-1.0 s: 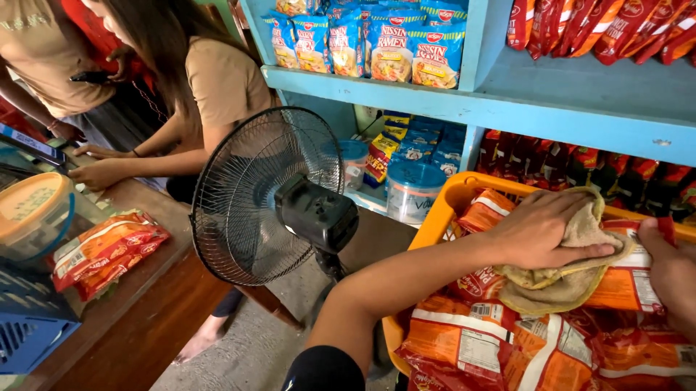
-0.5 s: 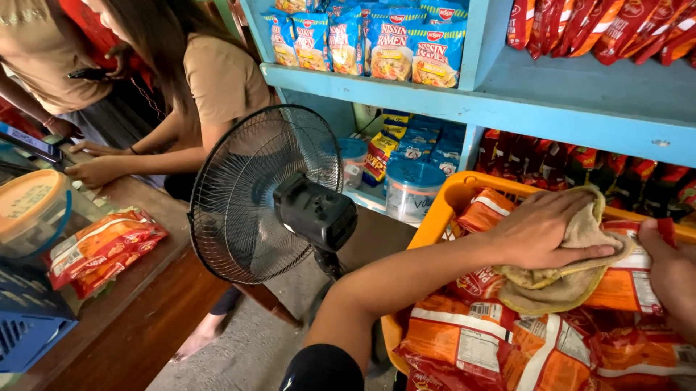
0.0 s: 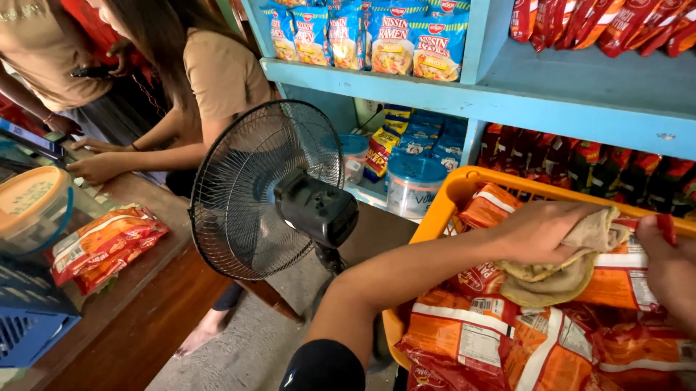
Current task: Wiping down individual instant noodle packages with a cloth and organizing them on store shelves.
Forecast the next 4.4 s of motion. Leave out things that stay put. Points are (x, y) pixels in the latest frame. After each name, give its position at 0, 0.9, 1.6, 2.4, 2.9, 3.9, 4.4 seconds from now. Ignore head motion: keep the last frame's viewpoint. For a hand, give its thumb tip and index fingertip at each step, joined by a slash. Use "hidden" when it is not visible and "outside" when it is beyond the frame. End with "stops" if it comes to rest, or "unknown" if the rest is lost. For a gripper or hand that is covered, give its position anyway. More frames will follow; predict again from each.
beige cloth with yellow trim: (565, 258) (620, 296) (600, 285) (557, 254) (560, 230) (540, 256) (624, 299)
red and orange instant noodle packet: (620, 265) (635, 241) (677, 261) (649, 249) (659, 253) (657, 281) (674, 273)
left hand: (579, 250)/(607, 203) (614, 319)/(694, 294) (609, 299)/(679, 255) (582, 229)/(592, 198) (565, 194)/(568, 168) (564, 211)/(574, 205) (673, 317)/(674, 228)
right hand: (645, 224)/(620, 248) outside/(664, 234) outside/(688, 226) outside/(684, 204) outside/(673, 225) outside/(653, 270) outside/(662, 239)

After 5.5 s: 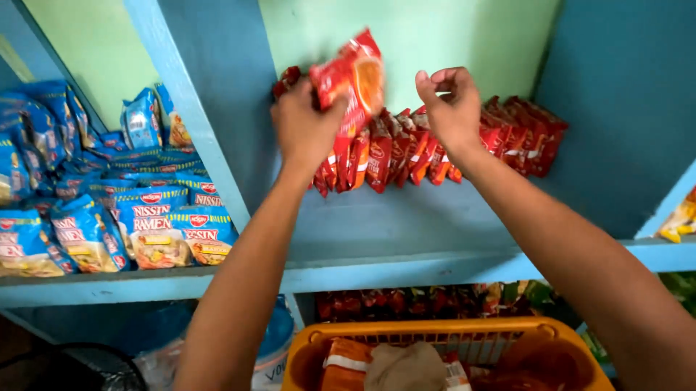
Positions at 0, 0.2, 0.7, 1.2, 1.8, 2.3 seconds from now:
red and orange instant noodle packet: (353, 85) (343, 69) (351, 80) (352, 85) (358, 87) (352, 77)
left hand: (349, 97)/(337, 88) (349, 79)/(331, 79) (360, 98)/(336, 89) (346, 98)/(335, 65) (372, 143)/(354, 110) (332, 130)/(311, 82)
right hand: (419, 80)/(433, 85) (385, 104)/(396, 89) (358, 120)/(360, 85) (349, 126)/(357, 84) (373, 126)/(385, 90) (355, 116)/(356, 65)

